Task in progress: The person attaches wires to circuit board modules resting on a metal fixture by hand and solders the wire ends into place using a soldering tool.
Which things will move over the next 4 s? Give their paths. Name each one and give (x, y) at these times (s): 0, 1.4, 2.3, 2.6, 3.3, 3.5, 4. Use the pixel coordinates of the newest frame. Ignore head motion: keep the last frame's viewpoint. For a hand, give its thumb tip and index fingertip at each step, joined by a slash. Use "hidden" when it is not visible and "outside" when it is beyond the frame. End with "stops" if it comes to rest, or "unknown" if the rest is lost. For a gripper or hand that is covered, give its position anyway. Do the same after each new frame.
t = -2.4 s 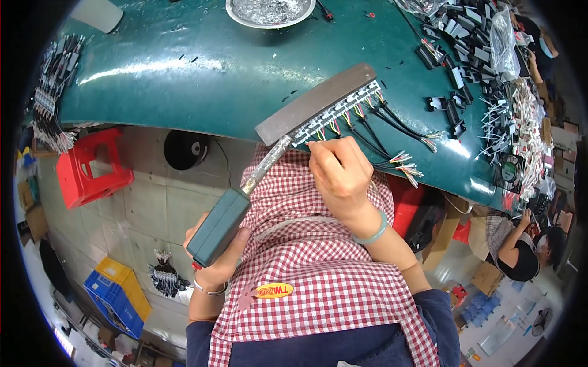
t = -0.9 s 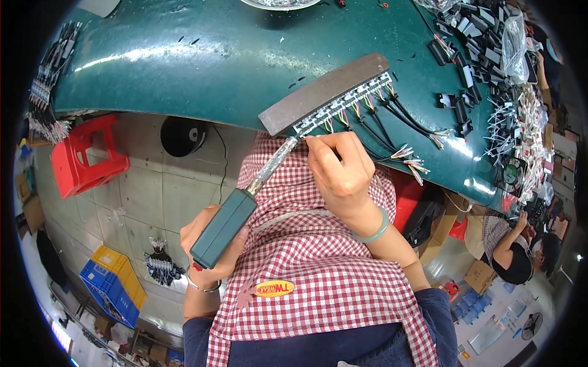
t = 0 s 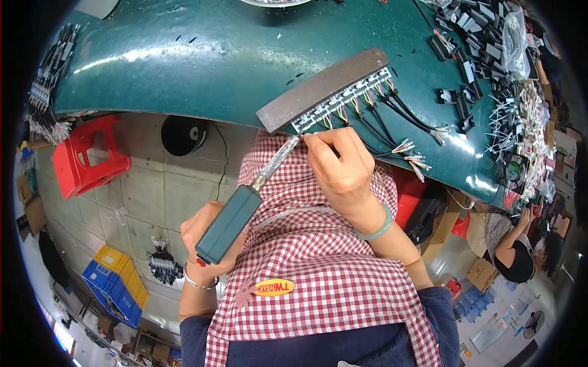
green soldering gun: (239, 207) (230, 213) (231, 208) (236, 204) (242, 199) (238, 204) (225, 213)
right hand: (317, 147)/(309, 136) (317, 138)/(321, 134) (320, 134)/(326, 132) (320, 134)/(327, 134) (320, 134)/(325, 135) (320, 134)/(325, 135) (319, 139)/(325, 139)

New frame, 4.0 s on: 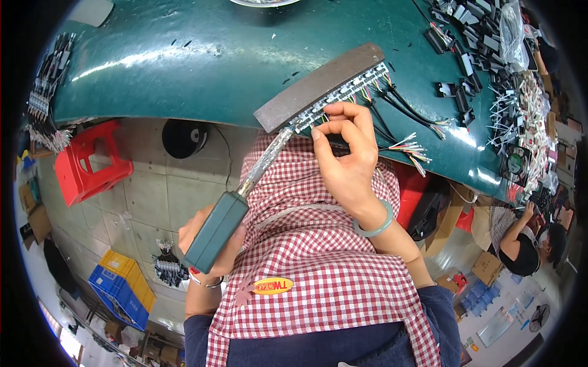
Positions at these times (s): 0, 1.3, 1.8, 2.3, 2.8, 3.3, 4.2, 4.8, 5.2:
green soldering gun: (227, 214) (236, 209) (244, 206) (247, 206) (228, 214) (243, 201) (204, 212) (232, 197) (239, 194)
left hand: (240, 227)/(229, 211) (246, 225)/(238, 212) (251, 219)/(242, 210) (251, 222)/(240, 213) (241, 225)/(232, 210) (249, 218)/(244, 205) (229, 223)/(218, 208) (243, 215)/(235, 200) (245, 215)/(236, 201)

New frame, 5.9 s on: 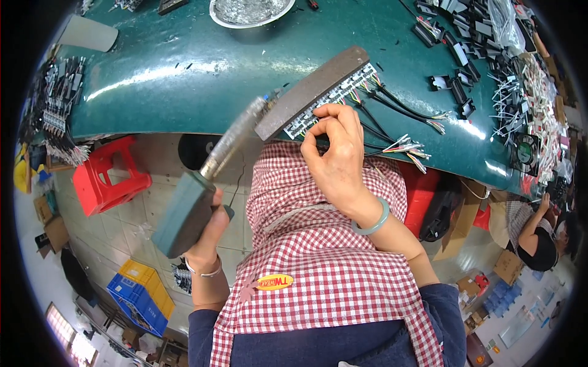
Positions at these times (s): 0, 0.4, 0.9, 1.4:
green soldering gun: (195, 193) (168, 87) (128, 97) (147, 102)
black cable with colored wire ends: (370, 152) (371, 152) (348, 151) (348, 151)
left hand: (221, 214)/(204, 189) (201, 103)/(190, 88) (138, 111)/(147, 98) (155, 118)/(162, 107)

